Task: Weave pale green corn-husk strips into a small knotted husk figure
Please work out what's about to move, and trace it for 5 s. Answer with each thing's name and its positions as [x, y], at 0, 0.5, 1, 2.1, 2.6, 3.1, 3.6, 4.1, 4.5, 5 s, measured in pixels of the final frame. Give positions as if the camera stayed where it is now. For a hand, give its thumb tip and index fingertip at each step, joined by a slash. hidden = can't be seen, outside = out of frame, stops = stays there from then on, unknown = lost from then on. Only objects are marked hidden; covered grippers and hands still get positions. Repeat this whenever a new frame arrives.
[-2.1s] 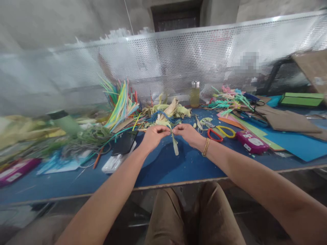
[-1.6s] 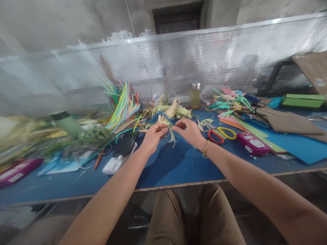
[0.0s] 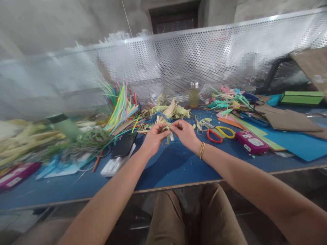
pale green knotted corn-husk strips: [170, 129] [168, 129] [164, 134] [171, 132] [168, 129] [165, 127] [168, 130] [168, 131] [168, 130] [165, 129]
left hand: [171, 132]/[167, 127] [169, 129]/[165, 127] [166, 128]/[162, 127] [170, 133]/[167, 130] [167, 129]/[163, 128] [164, 127]/[161, 126] [169, 132]/[167, 129] [169, 134]/[165, 129] [170, 133]/[163, 124] [165, 130]/[158, 126]
right hand: [171, 127]/[172, 129] [170, 128]/[171, 129] [167, 133]/[164, 136] [169, 131]/[173, 130] [168, 127]/[171, 128] [171, 134]/[168, 132] [172, 129]/[171, 131] [172, 131]/[174, 132] [171, 130]/[174, 131] [172, 130]/[168, 129]

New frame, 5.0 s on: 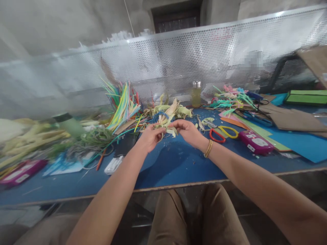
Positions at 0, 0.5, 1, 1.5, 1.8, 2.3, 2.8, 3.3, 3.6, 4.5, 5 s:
pale green knotted corn-husk strips: [168, 129] [170, 130] [171, 132] [173, 133] [172, 133] [173, 134] [172, 133] [172, 135] [175, 138] [176, 138] [171, 136]
left hand: [167, 129]/[160, 125] [171, 132]/[160, 122] [171, 131]/[166, 130] [173, 133]/[168, 130] [173, 133]/[168, 130] [173, 134]/[169, 131] [172, 133]/[167, 130] [173, 135]/[164, 128] [176, 141]/[171, 136] [178, 137]/[175, 141] [176, 134]/[173, 134]
right hand: [174, 129]/[171, 129] [169, 131]/[170, 129] [171, 131]/[174, 135] [174, 132]/[177, 135] [176, 133]/[178, 135] [174, 132]/[177, 136] [171, 130]/[175, 134] [171, 133]/[173, 132] [174, 127]/[176, 130] [175, 123]/[176, 125] [174, 127]/[181, 133]

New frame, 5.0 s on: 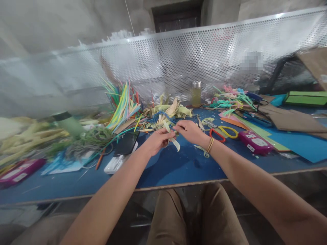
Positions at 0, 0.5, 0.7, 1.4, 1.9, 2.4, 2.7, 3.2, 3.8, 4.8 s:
pale green knotted corn-husk strips: [172, 135] [171, 135] [174, 136] [176, 138] [173, 134] [168, 126] [167, 124] [167, 127] [169, 126] [170, 129]
left hand: [176, 133]/[174, 133] [177, 136]/[173, 137] [178, 136]/[176, 141] [179, 137]/[178, 140] [177, 133]/[175, 135] [172, 128]/[169, 124] [172, 128]/[168, 122] [170, 128]/[166, 122] [169, 126]/[166, 122] [172, 130]/[169, 133]
right hand: [175, 126]/[181, 132] [179, 122]/[182, 127] [174, 128]/[176, 132] [174, 127]/[177, 128] [177, 122]/[178, 120] [170, 135]/[175, 138] [170, 135]/[172, 137] [167, 141]/[170, 144] [175, 124]/[180, 124] [179, 119]/[179, 122]

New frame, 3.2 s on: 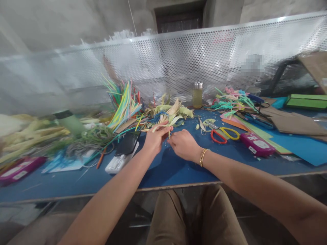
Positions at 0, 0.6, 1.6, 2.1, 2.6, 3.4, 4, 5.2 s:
left hand: [172, 128]/[168, 123] [172, 126]/[168, 122] [174, 130]/[171, 133] [175, 131]/[173, 125] [173, 130]/[171, 125] [173, 130]/[172, 126] [174, 129]/[171, 126] [173, 130]/[170, 128]
right hand: [169, 141]/[172, 144] [177, 124]/[181, 124] [181, 120]/[181, 122] [181, 119]/[181, 121] [180, 128]/[175, 126] [178, 127]/[177, 128] [177, 126]/[177, 128] [192, 116]/[190, 113]

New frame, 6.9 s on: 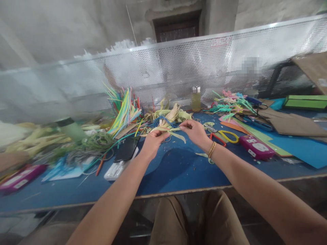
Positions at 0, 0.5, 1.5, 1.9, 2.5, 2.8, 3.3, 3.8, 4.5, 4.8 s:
left hand: [171, 134]/[168, 131] [167, 130]/[163, 127] [174, 137]/[168, 133] [174, 137]/[169, 135] [173, 134]/[172, 137] [172, 135]/[172, 134] [174, 135]/[172, 134] [174, 135]/[171, 134] [172, 134]/[169, 132] [171, 133]/[168, 132]
right hand: [181, 127]/[180, 128] [179, 128]/[179, 130] [173, 134]/[171, 135] [174, 133]/[174, 136] [177, 130]/[179, 123] [174, 134]/[176, 127] [173, 134]/[177, 130] [174, 133]/[176, 129] [174, 136]/[176, 135] [174, 136]/[174, 136]

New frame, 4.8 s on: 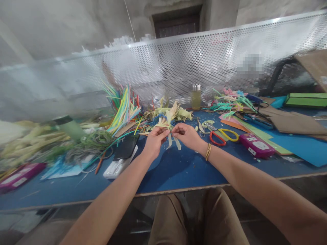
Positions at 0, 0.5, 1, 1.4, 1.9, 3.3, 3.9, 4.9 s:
left hand: [171, 131]/[167, 130] [169, 130]/[166, 128] [169, 130]/[166, 128] [170, 130]/[167, 129] [168, 127]/[165, 132] [168, 128]/[170, 135] [169, 132]/[168, 140] [169, 128]/[167, 130]
right hand: [174, 135]/[173, 134] [171, 132]/[174, 135] [175, 125]/[174, 127] [175, 129]/[175, 127] [177, 130]/[175, 132] [172, 134]/[171, 132] [168, 141]/[168, 133] [174, 128]/[176, 129]

